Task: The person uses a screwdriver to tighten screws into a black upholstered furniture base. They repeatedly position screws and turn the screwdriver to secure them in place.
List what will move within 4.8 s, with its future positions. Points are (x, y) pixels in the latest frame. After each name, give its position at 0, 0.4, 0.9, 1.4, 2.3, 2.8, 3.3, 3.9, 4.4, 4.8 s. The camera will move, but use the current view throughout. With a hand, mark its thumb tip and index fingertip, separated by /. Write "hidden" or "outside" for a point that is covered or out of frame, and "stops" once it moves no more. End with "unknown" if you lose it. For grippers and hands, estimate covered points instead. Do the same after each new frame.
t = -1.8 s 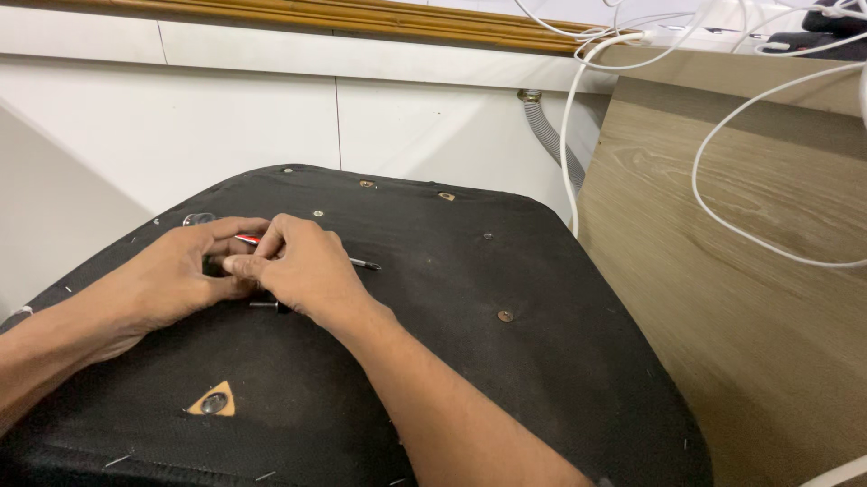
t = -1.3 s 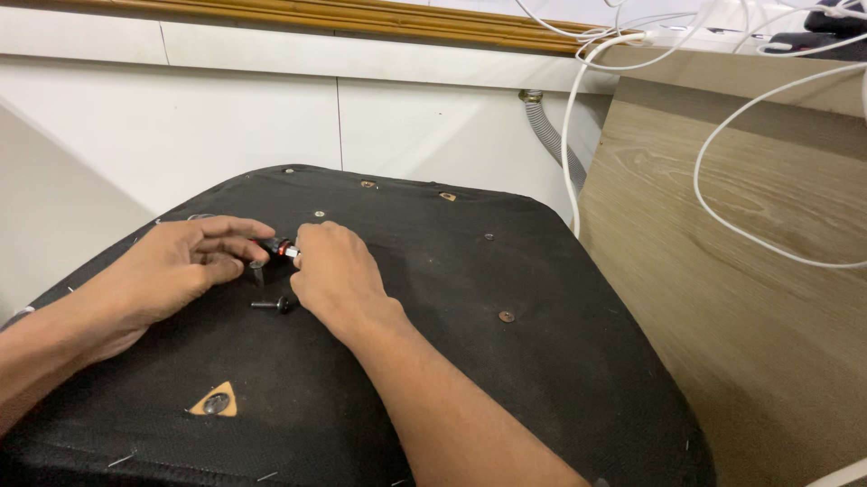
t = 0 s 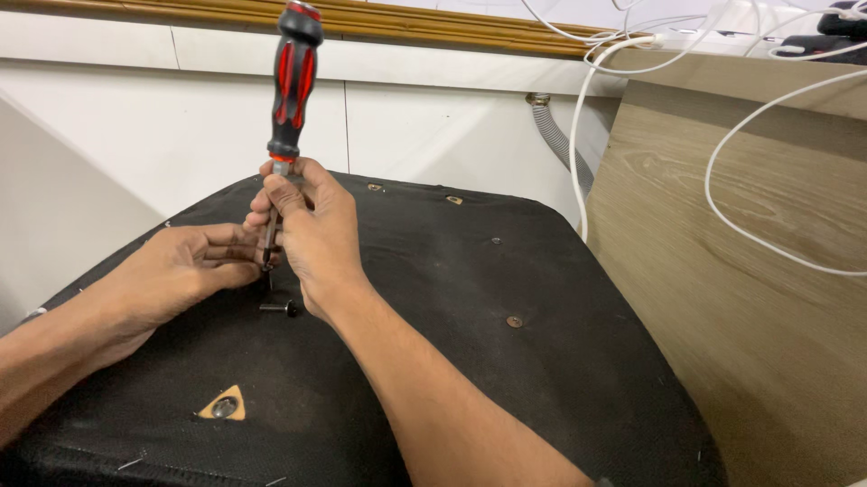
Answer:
red and black screwdriver: (283, 152) (279, 153) (253, 154) (255, 154) (250, 158) (247, 158) (256, 162) (242, 163) (251, 164) (258, 166)
left hand: (263, 267)/(274, 260) (266, 275)/(275, 266) (268, 250)/(269, 259) (263, 249)/(271, 253) stops
right hand: (268, 176)/(255, 172) (266, 174)/(253, 171) (240, 187)/(248, 193) (244, 199)/(247, 204) (243, 201)/(237, 199) (252, 205)/(248, 203) (245, 200)/(248, 200) (246, 199)/(242, 196) (245, 205)/(257, 207) (244, 201)/(246, 208)

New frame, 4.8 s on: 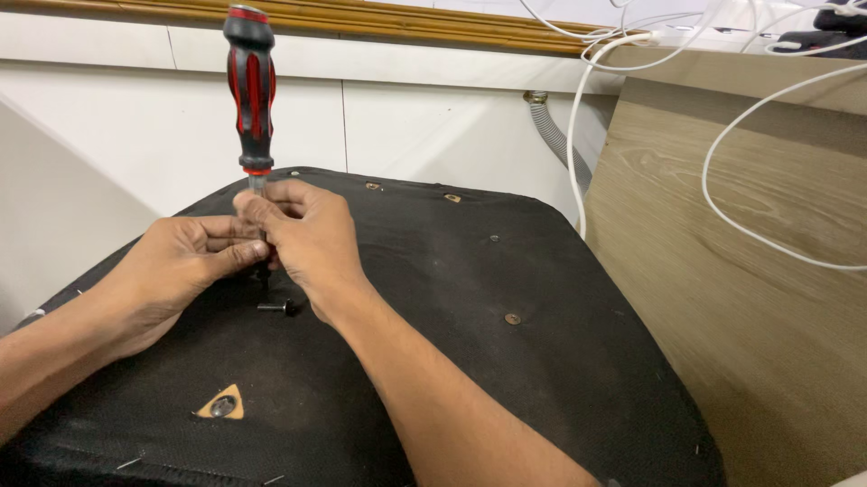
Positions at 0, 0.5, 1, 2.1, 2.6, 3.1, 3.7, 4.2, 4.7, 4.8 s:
red and black screwdriver: (256, 165) (248, 164) (239, 168) (234, 170) (258, 170) (238, 168) stops
right hand: (242, 200)/(244, 207) (246, 199)/(238, 198) (239, 206)/(252, 210) (242, 202)/(241, 204) (247, 203)/(249, 211) (302, 180)/(272, 168) (286, 175)/(285, 182) (309, 201)/(295, 197) (291, 179)/(284, 186) (310, 201)/(300, 181)

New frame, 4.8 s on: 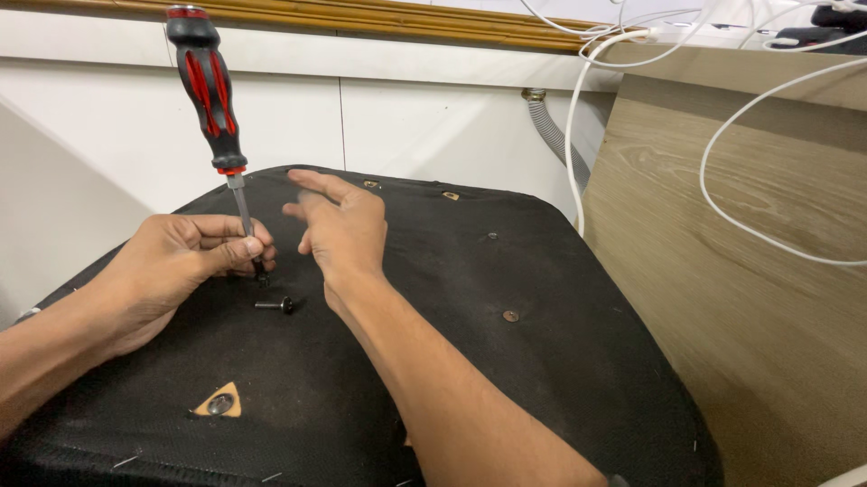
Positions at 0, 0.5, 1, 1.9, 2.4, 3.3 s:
red and black screwdriver: (230, 165) (229, 164) (231, 163) (253, 162) (355, 196) (335, 245)
left hand: (257, 247)/(267, 251) (254, 246)/(267, 248) (255, 243)/(269, 247) (263, 241)/(277, 246) (272, 248)/(279, 253) (273, 217)/(282, 220)
right hand: (305, 198)/(294, 178) (322, 213)/(286, 193) (323, 198)/(369, 110) (250, 166)/(247, 166) (336, 181)/(374, 181) (337, 216)/(350, 230)

